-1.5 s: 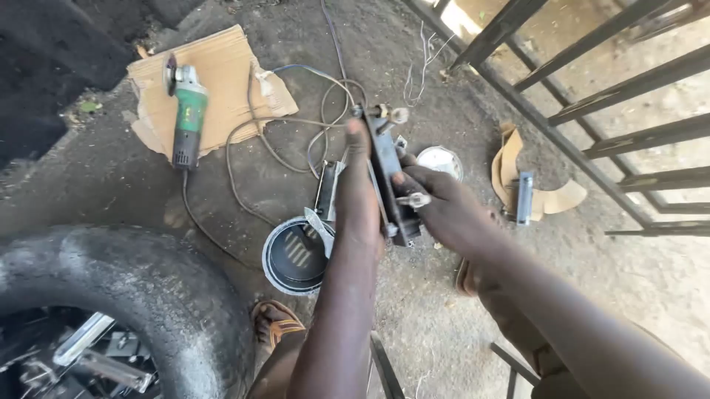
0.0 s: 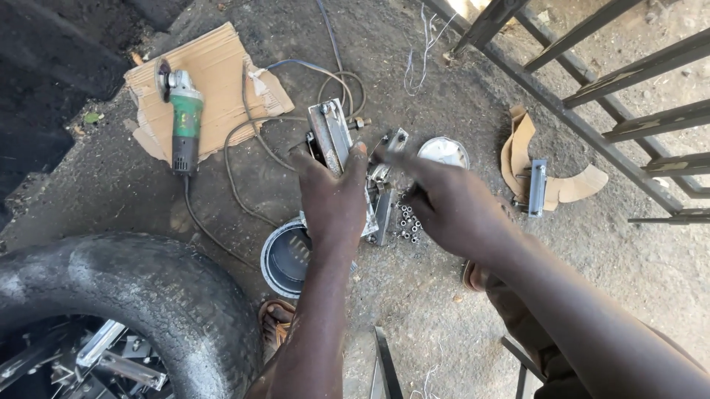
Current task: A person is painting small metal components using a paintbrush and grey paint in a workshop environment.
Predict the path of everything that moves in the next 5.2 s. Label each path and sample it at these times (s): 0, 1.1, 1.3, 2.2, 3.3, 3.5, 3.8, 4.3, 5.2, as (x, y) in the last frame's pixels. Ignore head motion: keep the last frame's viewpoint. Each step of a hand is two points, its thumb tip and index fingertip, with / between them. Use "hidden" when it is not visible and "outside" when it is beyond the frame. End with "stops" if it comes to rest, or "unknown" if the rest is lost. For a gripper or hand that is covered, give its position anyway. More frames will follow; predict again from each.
wide metal bracket plate: (336, 166) (336, 159) (335, 159) (331, 158) (336, 160) (326, 159) stops
narrow metal bar with two bolts: (346, 162) (345, 157) (344, 158) (338, 157) (336, 160) (320, 159) (309, 163) hidden hidden
left hand: (364, 154)/(306, 153) (359, 154)/(304, 154) (361, 152)/(301, 157) (351, 139)/(290, 153) (361, 126)/(315, 123) (325, 132)/(324, 145) (298, 141)/(325, 135) (281, 146)/(320, 142) (282, 137)/(322, 143)
right hand: (411, 194)/(375, 155) (420, 188)/(386, 173) (422, 189)/(390, 175) (388, 160)/(374, 172) (386, 185)/(365, 173) (395, 154)/(378, 162) (392, 150)/(362, 174) (369, 182)/(363, 170) (365, 187)/(349, 169)

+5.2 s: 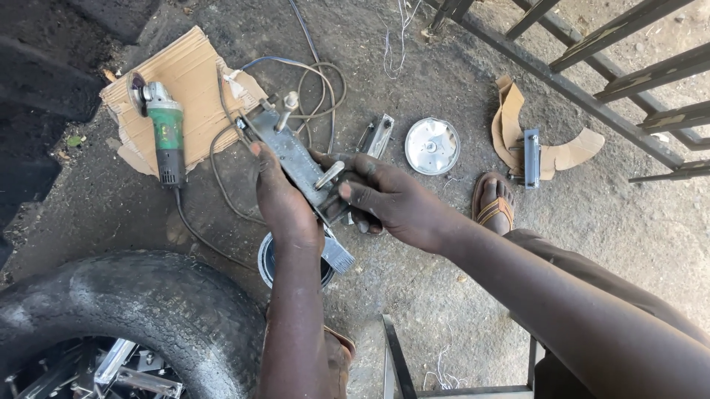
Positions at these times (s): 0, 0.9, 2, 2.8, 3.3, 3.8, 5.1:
wide metal bracket plate: (295, 162) (298, 164) (299, 165) (338, 160) (332, 155) (334, 154) (351, 151)
left hand: (251, 145)/(295, 145) (262, 144)/(313, 155) (262, 142)/(298, 140) (345, 160)/(312, 142) (344, 153)/(309, 133) (341, 157)/(305, 135) (364, 151)/(338, 154)
right hand: (340, 187)/(324, 169) (351, 200)/(323, 185) (358, 183)/(338, 184) (399, 141)/(381, 127) (386, 154)/(375, 101) (393, 153)/(371, 131) (392, 115)/(381, 133)

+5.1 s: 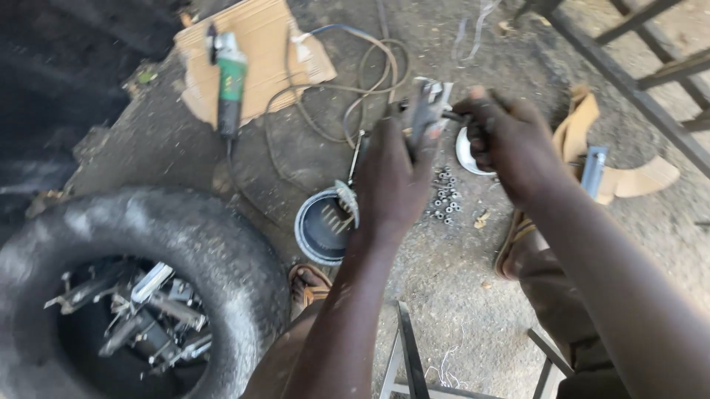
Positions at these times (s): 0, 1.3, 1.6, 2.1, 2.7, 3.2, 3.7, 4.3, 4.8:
wide metal bracket plate: (424, 124) (328, 240) (326, 274) (300, 263) (316, 212) (312, 230) (323, 232) (315, 230) (303, 233)
narrow metal bar with two bolts: (422, 120) hidden hidden (292, 261) (310, 210) hidden hidden hidden hidden
small steel hex nut: hidden (393, 220) (393, 209) (392, 195) (406, 193) (392, 206) (377, 221) (371, 226) (367, 229)
small steel hex nut: hidden hidden hidden hidden hidden (317, 197) (336, 189) (323, 194) (309, 191)
left hand: (439, 125)/(408, 125) (321, 238)/(354, 235) (315, 280)/(340, 257) (292, 270)/(317, 258) (312, 216)/(330, 216) (308, 224)/(325, 228) (312, 222)/(331, 228) (305, 223)/(328, 227) (288, 224)/(312, 229)
right hand: (477, 93)/(458, 112) (363, 185)/(380, 195) (382, 242)/(380, 239) (357, 162)/(377, 180) (379, 162)/(394, 169) (349, 210)/(353, 200) (351, 203)/(341, 178) (342, 195)/(337, 184) (342, 213)/(329, 202)

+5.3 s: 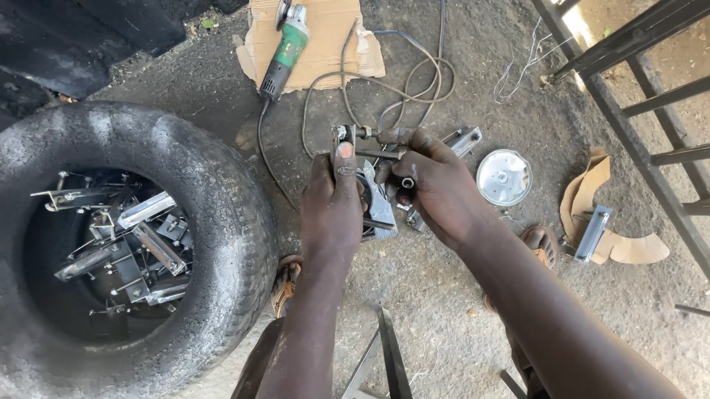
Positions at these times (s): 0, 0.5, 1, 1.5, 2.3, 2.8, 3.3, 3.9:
wide metal bracket plate: (345, 166) (346, 171) (348, 171) (351, 178) (345, 178) (341, 175) (337, 171) (375, 188)
small steel hex nut: (365, 132) (365, 134) (368, 132) (371, 144) (370, 147) (369, 146) (367, 139) hidden
left hand: (340, 145)/(353, 178) (342, 146)/(347, 172) (344, 146)/(350, 170) (348, 153)/(351, 174) (345, 153)/(355, 190) (340, 158)/(353, 192) (334, 153)/(349, 180) (374, 154)/(381, 211)
right hand: (393, 166)/(378, 145) (387, 153)/(378, 152) (398, 138)/(380, 137) (412, 153)/(384, 140) (412, 159)/(396, 149) (402, 148)/(386, 158) (397, 144)/(387, 154) (394, 142)/(389, 147)

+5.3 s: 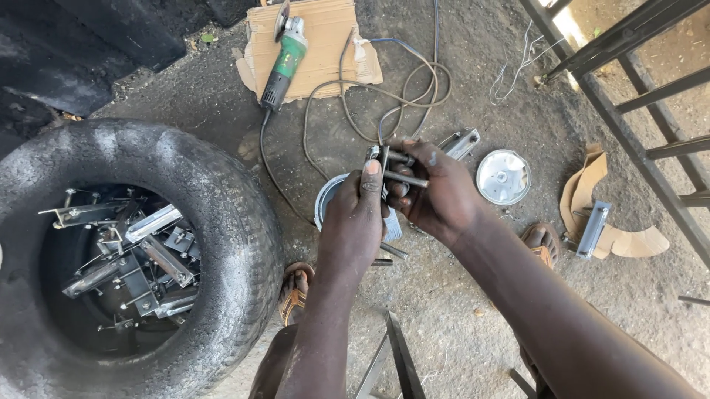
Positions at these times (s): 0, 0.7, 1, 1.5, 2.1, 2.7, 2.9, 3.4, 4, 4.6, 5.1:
wide metal bracket plate: (377, 188) (374, 185) (363, 186) (368, 185) (375, 181) (375, 183) (376, 179) (371, 177) (373, 182) (377, 185) (329, 192)
narrow metal bar with two bolts: hidden hidden hidden hidden (366, 167) (366, 168) (377, 176) (362, 166) hidden hidden (337, 191)
left hand: (371, 162)/(389, 207) (368, 157)/(388, 208) (358, 156)/(380, 204) (363, 156)/(383, 205) (371, 157)/(380, 194) (387, 161)/(373, 175) (401, 169)/(370, 173) (384, 157)/(375, 174) (371, 158)/(379, 185) (375, 160)/(377, 189) (344, 151)/(294, 183)
right hand: (402, 143)/(391, 149) (405, 139)/(398, 145) (394, 146)/(397, 145) (393, 148)/(402, 145) (398, 153)/(403, 140) (399, 154)/(405, 139) (403, 144)/(398, 150) (409, 120)/(391, 133) (400, 145)/(387, 154) (406, 139)/(394, 139) (356, 177)/(360, 184)

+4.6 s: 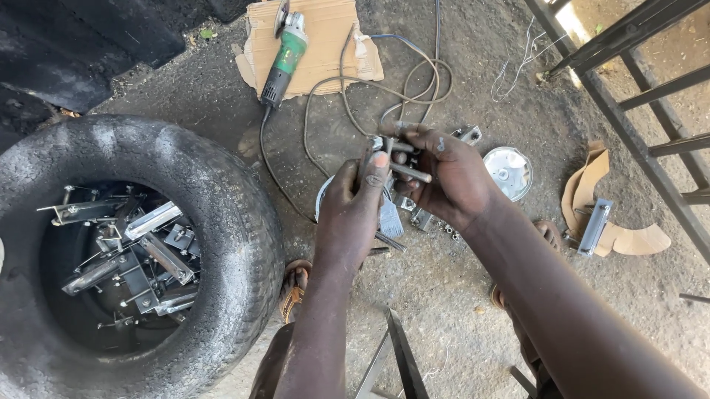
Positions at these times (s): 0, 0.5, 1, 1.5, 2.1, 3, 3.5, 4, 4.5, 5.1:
wide metal bracket plate: (379, 181) (331, 188) (343, 188) (345, 180) (327, 191) (312, 181) (349, 179) (366, 169) (363, 164) (344, 171)
narrow metal bar with two bolts: hidden (338, 188) (365, 181) (390, 162) (394, 138) (430, 141) (480, 207) (461, 190) (445, 143) (419, 237)
left hand: (378, 156)/(380, 185) (346, 146)/(295, 179) (342, 158)/(335, 161) (323, 149)/(330, 149) (291, 154)/(291, 160) (299, 172)/(301, 164) (339, 169)/(340, 160) (359, 156)/(357, 147) (352, 150)/(352, 143) (324, 155)/(326, 149)
right hand: (408, 134)/(397, 134) (358, 173)/(361, 180) (360, 187)/(373, 194) (383, 160)/(375, 171) (383, 146)/(385, 169) (412, 154)/(417, 163) (469, 208)/(469, 214) (450, 195)/(449, 199) (439, 143)/(432, 150) (415, 252)/(417, 258)

